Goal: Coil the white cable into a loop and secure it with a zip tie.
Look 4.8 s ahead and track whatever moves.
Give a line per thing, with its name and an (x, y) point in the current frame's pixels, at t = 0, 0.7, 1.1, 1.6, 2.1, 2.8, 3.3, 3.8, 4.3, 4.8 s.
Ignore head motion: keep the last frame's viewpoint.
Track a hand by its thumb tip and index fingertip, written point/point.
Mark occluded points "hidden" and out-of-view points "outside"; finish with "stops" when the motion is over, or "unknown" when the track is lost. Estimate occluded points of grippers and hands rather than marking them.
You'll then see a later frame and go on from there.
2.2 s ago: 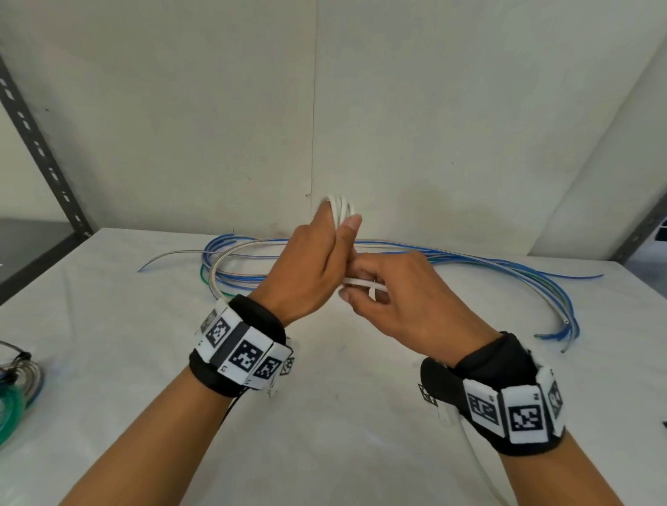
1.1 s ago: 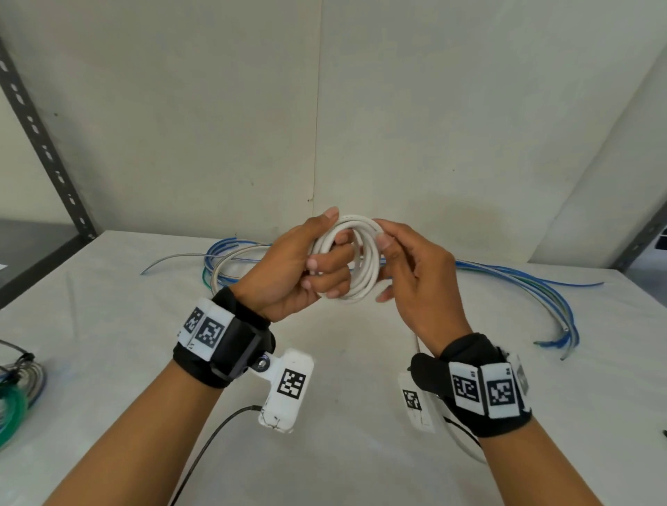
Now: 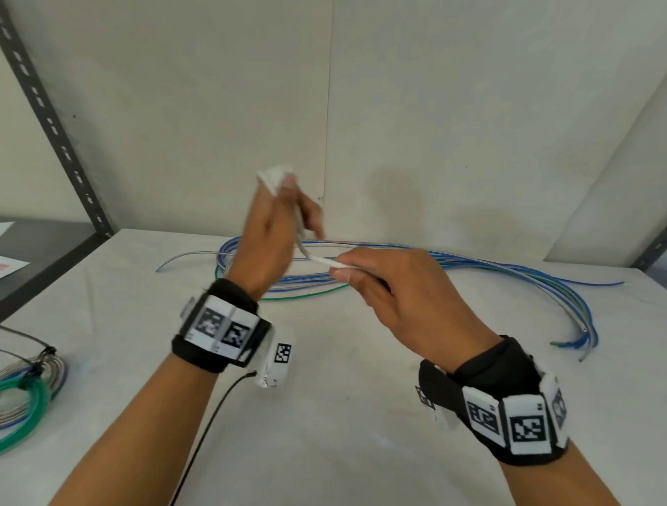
white cable: (287, 203) (365, 268) (358, 264) (388, 263) (374, 271) (335, 251) (366, 271) (364, 277) (352, 274) (371, 296)
left hand: (278, 172)/(300, 205) (357, 216)/(350, 258) (354, 205)/(351, 251) (358, 210)/(382, 256) (363, 200)/(362, 258) (309, 206)/(303, 245) (345, 224)/(336, 258) (349, 230)/(344, 259) (342, 227)/(334, 258) (357, 237)/(370, 245)
right hand: (338, 268)/(348, 290) (390, 219)/(391, 224) (394, 222)/(361, 231) (410, 217)/(392, 230) (389, 229)/(375, 233) (378, 241)/(366, 235) (346, 278)/(378, 222) (340, 292)/(366, 265) (368, 284)/(365, 236) (392, 237)/(372, 237)

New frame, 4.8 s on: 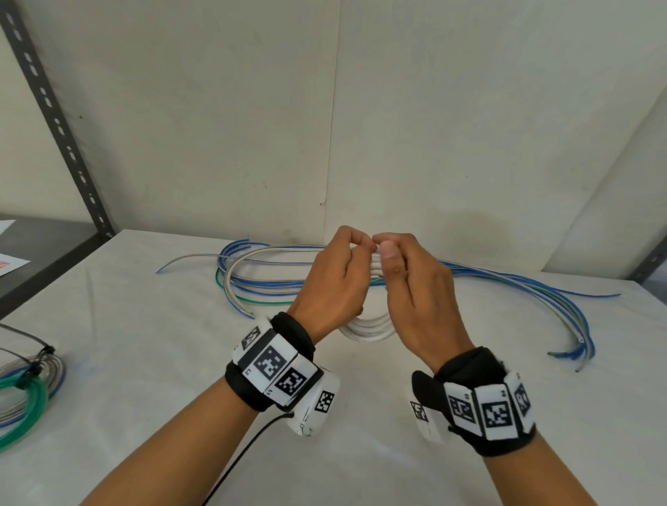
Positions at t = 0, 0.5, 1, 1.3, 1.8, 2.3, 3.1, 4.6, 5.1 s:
white cable: (372, 303) (381, 287) (394, 277) (393, 282) (394, 275) (379, 291) (388, 277) (374, 259) (362, 276)
left hand: (360, 243)/(372, 252) (366, 234)/(382, 256) (367, 247)/(383, 244) (369, 260)/(385, 261) (393, 272)/(397, 257) (394, 218)/(385, 281) (395, 253)/(386, 286) (345, 197)/(369, 240) (382, 224)/(378, 264)
right hand: (394, 245)/(374, 244) (407, 238)/(397, 268) (426, 227)/(407, 250) (418, 233)/(405, 255) (418, 232)/(407, 246) (405, 241)/(393, 257) (398, 244)/(413, 274) (397, 250)/(398, 215) (376, 265)/(373, 224)

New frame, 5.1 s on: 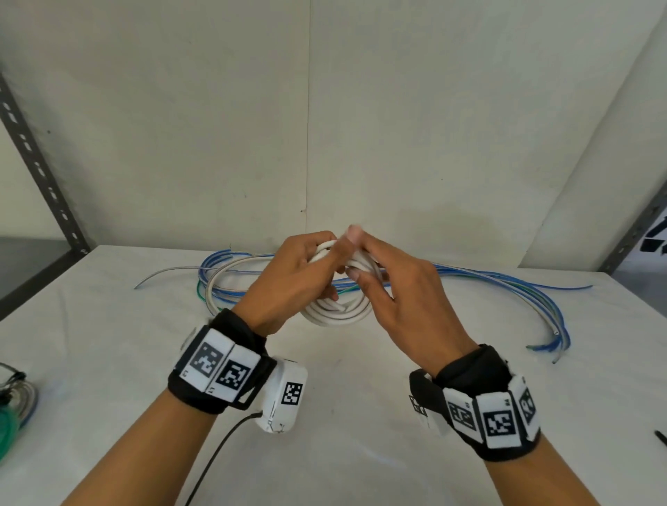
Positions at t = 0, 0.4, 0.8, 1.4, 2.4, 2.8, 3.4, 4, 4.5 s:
white cable: (340, 283) (339, 282) (411, 334) (492, 426) (451, 364) (403, 327) (355, 306) (341, 292) (346, 293)
black zip tie: hidden hidden hidden hidden (661, 398) (487, 277) (358, 270) (361, 269) (371, 272)
black zip tie: hidden hidden hidden hidden (617, 383) (598, 377) (570, 369) stops
left hand: (356, 231)/(355, 271) (324, 227)/(335, 260) (402, 275)/(403, 320) (492, 360)/(496, 409) (446, 305)/(451, 339) (395, 273)/(403, 303) (354, 254)/(362, 261) (352, 248)/(360, 251) (359, 251)/(366, 251)
right hand: (354, 271)/(349, 231) (344, 268)/(360, 226) (445, 309)/(430, 301) outside (666, 406)/outside (478, 309)/(487, 309) (361, 300)/(362, 295) (371, 260)/(357, 286) (378, 263)/(372, 284)

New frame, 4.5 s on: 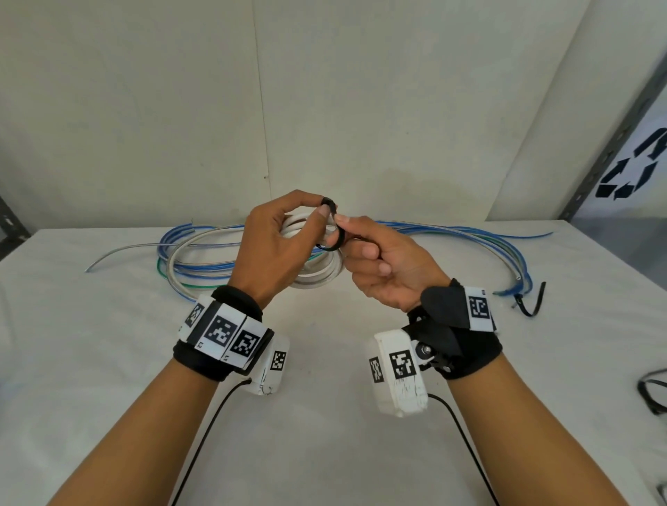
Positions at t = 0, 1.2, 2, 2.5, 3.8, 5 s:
white cable: (311, 251) (325, 256) (336, 275) (346, 289) (315, 282) (167, 336)
black zip tie: (335, 226) (340, 231) (353, 237) (359, 244) (316, 239) (132, 282)
left hand: (321, 206)/(329, 206) (329, 210)/(336, 225) (356, 220)/(351, 253) (361, 241)/(353, 270) (319, 230)/(320, 255) (147, 300)/(175, 286)
right hand: (341, 216)/(335, 238) (349, 195)/(347, 211) (371, 197)/(363, 204) (376, 203)/(370, 212) (340, 221)/(335, 231) (154, 305)/(148, 307)

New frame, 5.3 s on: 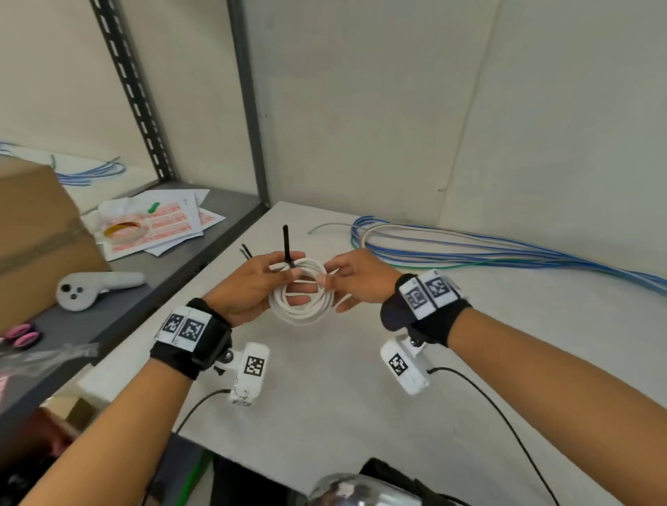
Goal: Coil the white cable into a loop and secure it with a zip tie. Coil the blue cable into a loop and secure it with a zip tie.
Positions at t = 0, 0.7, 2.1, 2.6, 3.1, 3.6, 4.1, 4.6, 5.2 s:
white cable: (301, 291) (290, 313) (288, 300) stops
black zip tie: (288, 247) (283, 252) (288, 271) stops
blue cable: hidden hidden (581, 184) (532, 137) (523, 149) (507, 172) (493, 172) (463, 188) (454, 167)
left hand: (299, 273)/(306, 261) (314, 276)/(314, 271) (565, 225)/(576, 212) (509, 131)/(531, 143) (485, 177)/(508, 185) (518, 219)/(498, 225) (481, 179)/(488, 203) (433, 168)/(460, 161) (427, 144)/(448, 147)
right hand: (317, 281)/(321, 279) (317, 289)/(328, 296) (553, 243)/(550, 251) (597, 192)/(571, 199) (543, 194)/(536, 196) (528, 215)/(519, 224) (549, 198)/(527, 204) (479, 239)/(471, 241) (525, 221)/(523, 250)

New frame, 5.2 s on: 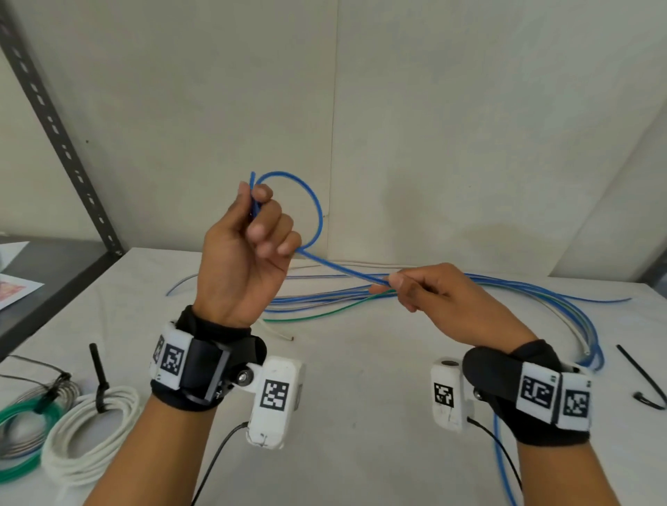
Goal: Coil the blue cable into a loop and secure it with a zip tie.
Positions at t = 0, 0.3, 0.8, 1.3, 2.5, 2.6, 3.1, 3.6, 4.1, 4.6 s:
blue cable: (291, 217) (277, 205) (267, 213) (200, 189) (285, 222) (286, 220) (305, 234) (316, 242) (379, 271) (359, 299)
left hand: (254, 187)/(273, 194) (244, 180)/(245, 205) (231, 181)/(222, 210) (167, 159)/(174, 162) (264, 196)/(290, 203) (252, 193)/(267, 200) (274, 195)/(272, 225) (295, 200)/(290, 235) (343, 221)/(348, 225) (351, 246)/(358, 256)
right hand: (389, 274)/(390, 314) (395, 273)/(406, 319) (382, 289)/(379, 298) (376, 276)/(372, 304) (310, 293)/(292, 252) (319, 276)/(304, 264) (336, 275)/(337, 280) (324, 294)/(324, 282) (394, 245)/(382, 233) (368, 276)/(369, 256)

